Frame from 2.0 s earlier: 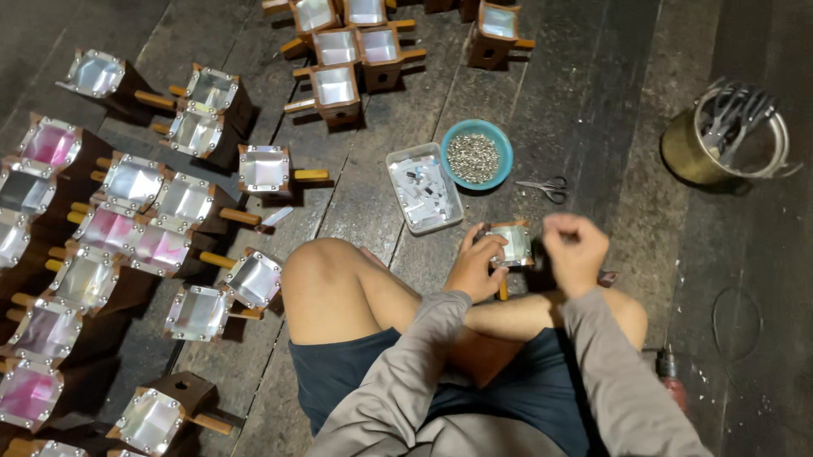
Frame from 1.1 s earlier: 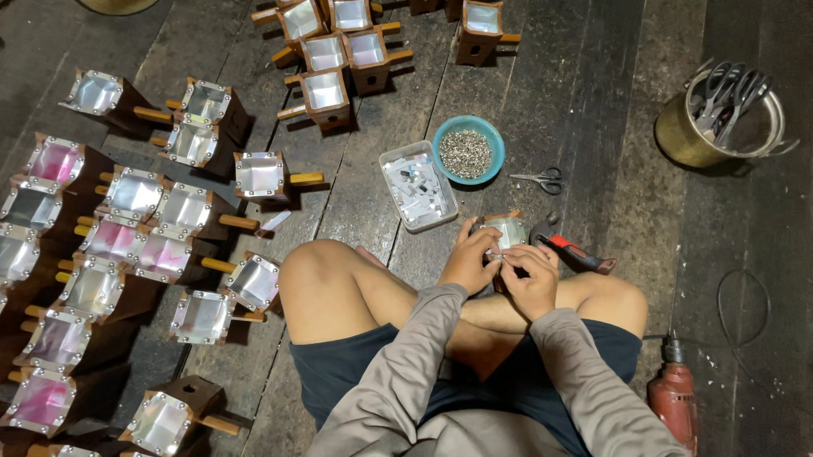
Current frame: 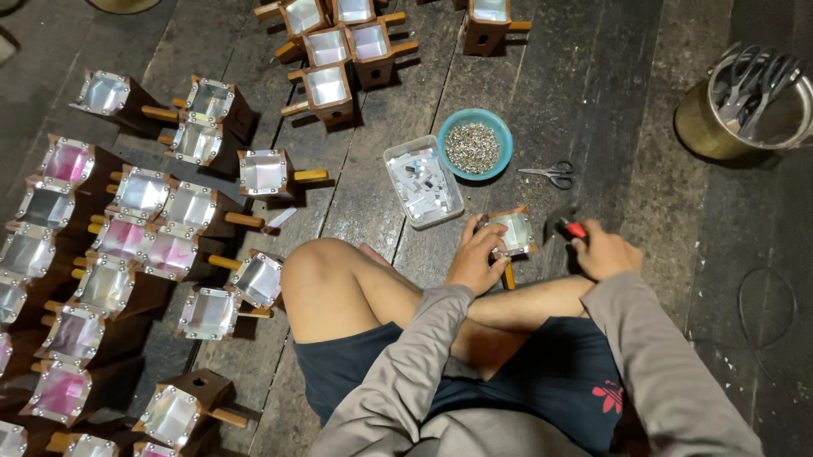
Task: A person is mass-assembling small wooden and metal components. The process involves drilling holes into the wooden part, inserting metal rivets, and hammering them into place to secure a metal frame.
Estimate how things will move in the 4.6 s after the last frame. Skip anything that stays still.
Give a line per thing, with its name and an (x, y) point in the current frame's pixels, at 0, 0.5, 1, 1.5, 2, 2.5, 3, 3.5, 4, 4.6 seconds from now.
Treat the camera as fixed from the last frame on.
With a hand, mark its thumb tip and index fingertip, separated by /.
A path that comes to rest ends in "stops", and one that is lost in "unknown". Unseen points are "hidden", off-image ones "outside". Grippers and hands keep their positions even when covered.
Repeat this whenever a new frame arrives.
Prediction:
wooden box with metal frame and yellow peg: (511, 235) (509, 234) (508, 234) (509, 231) (503, 243) (499, 246) (497, 237) (495, 229) (508, 251) (519, 264)
claw hammer with red and black handle: (575, 232) (567, 298) (534, 285) (536, 285) (588, 244) (581, 238) (586, 243) stops
small metal strip: hidden hidden hidden hidden hidden hidden hidden hidden (505, 175) (555, 255)
left hand: (507, 261)/(501, 251) (505, 260)/(498, 250) (505, 261)/(497, 250) (504, 260)/(496, 244) (520, 274)/(495, 221) (491, 249)/(486, 207) (498, 246)/(484, 241) (495, 234)/(487, 240) (495, 247)/(484, 232) (504, 294)/(523, 237)
right hand: (578, 243)/(582, 226) (557, 303)/(555, 330) (526, 293)/(527, 299) (536, 292)/(535, 303) (586, 258)/(591, 236) (579, 248)/(586, 230) (424, 186)/(429, 178) (432, 188)/(429, 180) (510, 166)/(509, 155) (568, 264)/(570, 256)

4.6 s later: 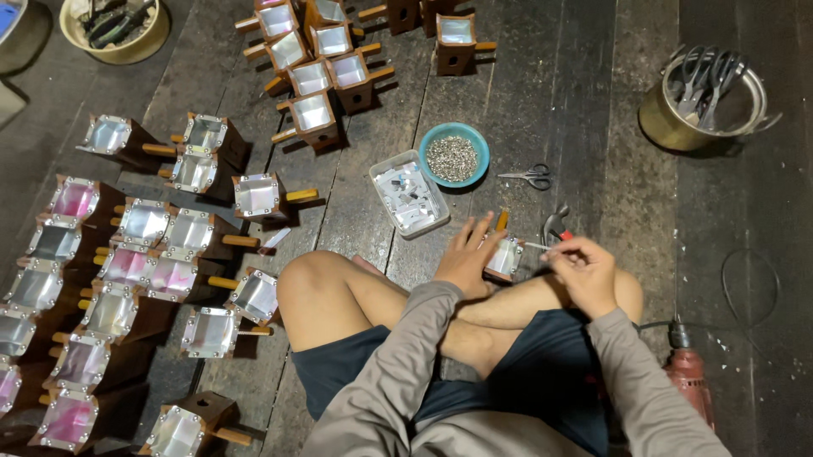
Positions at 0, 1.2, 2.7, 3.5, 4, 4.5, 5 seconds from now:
wooden box with metal frame and yellow peg: (503, 258) (499, 237) stops
red electric drill: (687, 381) (687, 381) (687, 381) (701, 387) (758, 320) (695, 310) (691, 308)
small metal strip: (536, 246) (506, 255) hidden hidden hidden hidden hidden
left hand: (492, 289)/(504, 233) (499, 261)/(498, 253) (505, 256)/(502, 253) stops
right hand: (549, 254)/(550, 246) (514, 254)/(515, 251) (624, 277)/(625, 271) (694, 412)/(701, 410) (745, 377)/(791, 348) (686, 357)/(737, 332) (681, 360)/(728, 337)

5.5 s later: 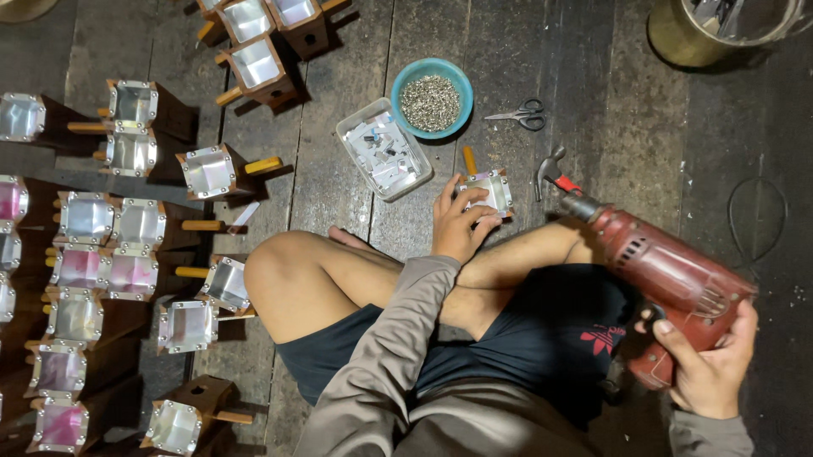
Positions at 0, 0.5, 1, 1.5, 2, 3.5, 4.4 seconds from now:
red electric drill: (663, 273) (619, 273) (600, 267) (597, 264) (580, 253) (624, 238) (567, 253)
right hand: (663, 322)/(725, 293) (629, 327)/(684, 281) (614, 316)/(665, 269) (615, 315)/(665, 261) (607, 295)/(633, 226) (655, 284)/(700, 213) (598, 293)/(628, 233)

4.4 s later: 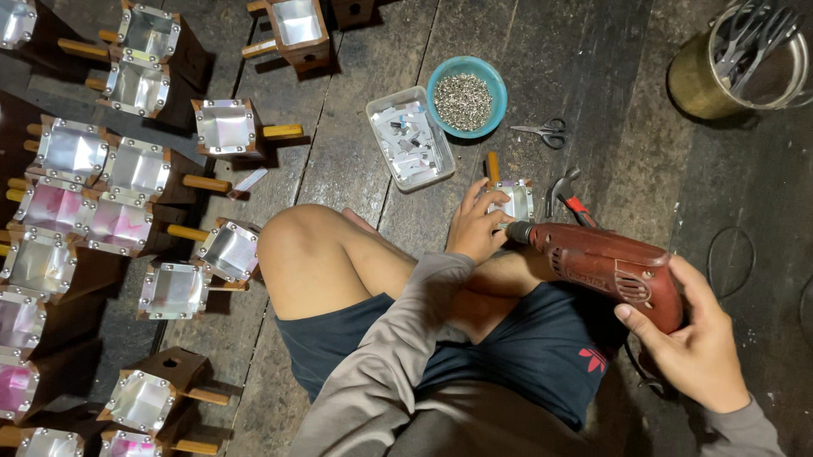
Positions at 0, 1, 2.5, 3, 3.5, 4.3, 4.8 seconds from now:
red electric drill: (606, 269) (597, 266) (706, 279) (703, 332) (668, 338) hidden hidden
right hand: (627, 312)/(663, 258) (621, 309)/(655, 254) (715, 326)/(776, 276) (705, 356)/(699, 349) (654, 355)/(637, 378) (463, 158)/(465, 154) (466, 160)/(470, 161)

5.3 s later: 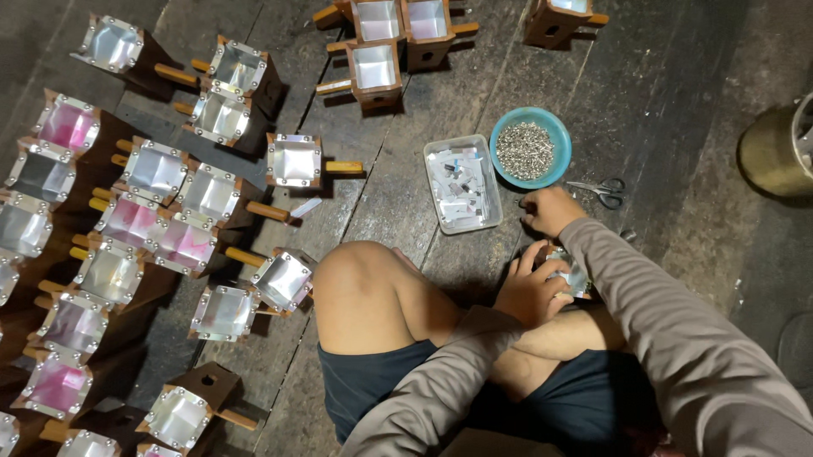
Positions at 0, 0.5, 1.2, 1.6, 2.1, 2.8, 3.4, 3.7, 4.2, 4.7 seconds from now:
claw hammer with red and black handle: (630, 276) (630, 276) (630, 276) (630, 276) (630, 276) (630, 276) (678, 258) (672, 344) (623, 329) (614, 317)
right hand: (527, 216)/(526, 209) (515, 211)/(513, 209) (596, 222)/(598, 217) (591, 297)/(591, 297) (584, 297)/(584, 298) (621, 281)/(624, 274) (676, 258)/(671, 254) (643, 343)/(652, 352) (593, 320)/(610, 351) (595, 319)/(603, 339)

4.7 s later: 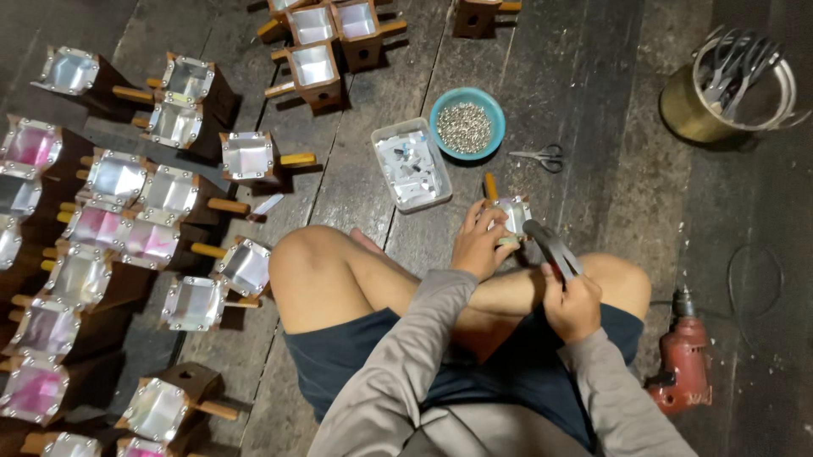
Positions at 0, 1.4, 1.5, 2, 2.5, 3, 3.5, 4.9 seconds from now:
wooden box with metal frame and yellow peg: (509, 220) (512, 214) (507, 223) (501, 222) (500, 221) (499, 219) (497, 224) (527, 220)
claw hammer with red and black handle: (556, 254) hidden hidden hidden hidden hidden (590, 222) (590, 222)
left hand: (515, 247)/(506, 237) (518, 239)/(510, 232) (519, 238)/(511, 231) (515, 234)/(508, 231) (515, 234)/(508, 229) (512, 237)/(504, 233) (513, 238)/(510, 218) (502, 287)/(489, 267)
right hand: (542, 261)/(554, 280) (482, 136)/(483, 129) (465, 141)/(473, 135) (470, 146)/(466, 143) (464, 136)/(466, 135) (456, 135)/(462, 132) (457, 134)/(451, 138) (514, 295)/(512, 284)

